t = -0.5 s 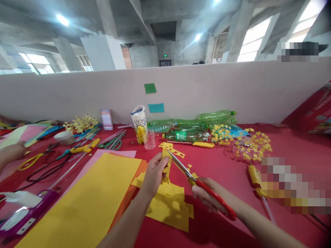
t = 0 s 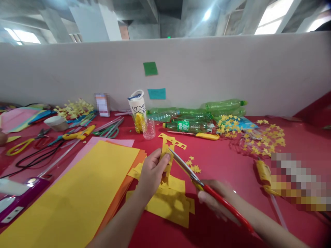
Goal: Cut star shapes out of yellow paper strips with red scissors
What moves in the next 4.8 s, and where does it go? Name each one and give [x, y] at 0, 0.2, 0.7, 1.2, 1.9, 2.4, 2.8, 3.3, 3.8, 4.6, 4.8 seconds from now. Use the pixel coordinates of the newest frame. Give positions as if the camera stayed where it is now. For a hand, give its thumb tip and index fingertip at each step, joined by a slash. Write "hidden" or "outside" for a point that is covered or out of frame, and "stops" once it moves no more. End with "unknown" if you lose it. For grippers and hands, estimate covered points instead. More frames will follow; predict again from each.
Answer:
wide yellow paper strip with star cutouts: [167, 158] [167, 157] [168, 155] [167, 155] [167, 155] [166, 152] [167, 153] [167, 154] [167, 154] [166, 152] [170, 150]
left hand: [170, 155]/[168, 163] [170, 154]/[167, 163] [170, 154]/[170, 162] [170, 154]/[167, 164] [170, 154]/[169, 163] [170, 155]/[166, 167] [171, 156]/[170, 168] [172, 156]/[173, 171] [172, 156]/[173, 171] [162, 149]/[160, 150] [177, 161]/[180, 172]
right hand: [196, 195]/[207, 204] [195, 194]/[207, 204] [194, 193]/[207, 205] [192, 193]/[207, 204] [192, 189]/[207, 202] [195, 189]/[206, 202] [195, 191]/[203, 208] [195, 191]/[200, 210] [194, 189]/[203, 209] [190, 189]/[203, 206] [194, 185]/[203, 202]

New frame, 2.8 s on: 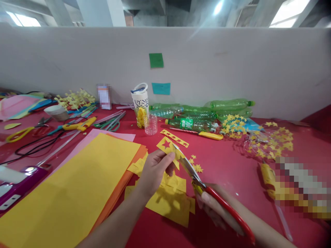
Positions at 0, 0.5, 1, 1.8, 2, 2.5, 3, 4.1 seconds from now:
wide yellow paper strip with star cutouts: [170, 150] [170, 151] [170, 151] [170, 149] [174, 147] [168, 142] [166, 145] [167, 146]
left hand: [174, 153]/[173, 166] [175, 153]/[176, 169] [176, 154]/[176, 169] [165, 146]/[164, 146] [181, 159]/[183, 171] [169, 147]/[171, 158] [167, 149]/[166, 159] [168, 150]/[168, 160]
right hand: [199, 192]/[205, 209] [198, 191]/[202, 211] [198, 189]/[205, 210] [194, 189]/[205, 207] [198, 185]/[205, 203] [196, 188]/[205, 206] [196, 196]/[204, 211] [191, 193]/[206, 209]

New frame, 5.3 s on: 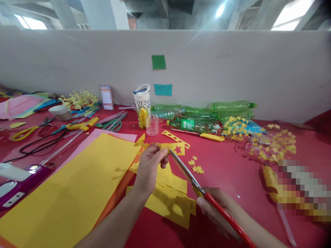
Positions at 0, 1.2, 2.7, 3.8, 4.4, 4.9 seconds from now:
left hand: [166, 149]/[165, 157] [172, 154]/[171, 163] [166, 149]/[165, 155] [167, 153]/[169, 160] stops

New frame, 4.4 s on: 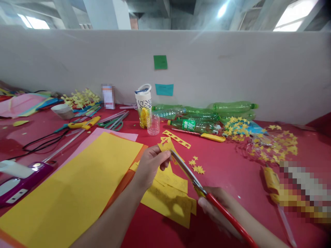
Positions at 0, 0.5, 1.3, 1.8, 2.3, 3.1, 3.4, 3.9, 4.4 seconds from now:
left hand: [170, 152]/[170, 159] [169, 152]/[169, 160] [166, 148]/[169, 159] [172, 153]/[174, 165] [176, 157]/[177, 169] [170, 151]/[173, 163] [167, 148]/[168, 156] [168, 150]/[168, 158] [172, 151]/[173, 159]
right hand: [193, 200]/[208, 211] [193, 200]/[210, 209] [195, 197]/[211, 209] [199, 197]/[206, 214] [199, 195]/[205, 214] [194, 195]/[209, 210] [193, 197]/[207, 212] [198, 198]/[205, 212] [193, 194]/[207, 210]

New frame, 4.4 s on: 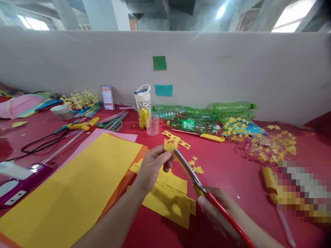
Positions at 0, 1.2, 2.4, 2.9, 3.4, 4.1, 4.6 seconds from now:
wide yellow paper strip with star cutouts: [171, 145] [174, 146] [173, 148] [174, 151] [174, 151] [175, 148] [177, 147]
right hand: [192, 195]/[206, 210] [194, 197]/[208, 214] [197, 199]/[205, 214] [197, 199]/[202, 216] [197, 194]/[204, 213] [194, 196]/[205, 214] [193, 194]/[205, 211]

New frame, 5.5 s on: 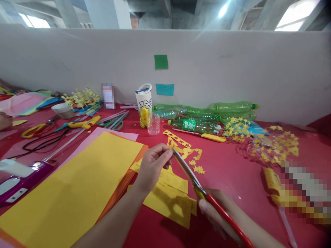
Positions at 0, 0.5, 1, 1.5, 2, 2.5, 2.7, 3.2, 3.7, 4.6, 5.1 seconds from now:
red-handled scissors: [204, 193] [204, 192] [205, 192] [204, 194] [205, 192] [204, 193] [204, 193] [208, 187] [226, 166] [226, 165] [222, 167]
wide yellow paper strip with star cutouts: [181, 152] [182, 152] [182, 153] [180, 148] [181, 149] [181, 149] [182, 149] [178, 154] [184, 182] [186, 144] [189, 151]
left hand: [172, 151]/[172, 159] [172, 151]/[173, 159] [173, 150]/[173, 159] [170, 151]/[171, 156] [173, 153]/[172, 159] [173, 152]/[173, 158] [174, 152]/[174, 157] [173, 150]/[173, 156] [194, 163]/[192, 169] [182, 145]/[181, 133] [174, 186]/[178, 177]
right hand: [196, 198]/[208, 215] [192, 198]/[208, 213] [191, 198]/[208, 211] [193, 196]/[209, 211] [198, 197]/[206, 214] [192, 201]/[208, 214] [192, 199]/[208, 213] [197, 190]/[208, 205] [218, 164]/[217, 180] [217, 164]/[218, 179] [213, 166]/[217, 181]

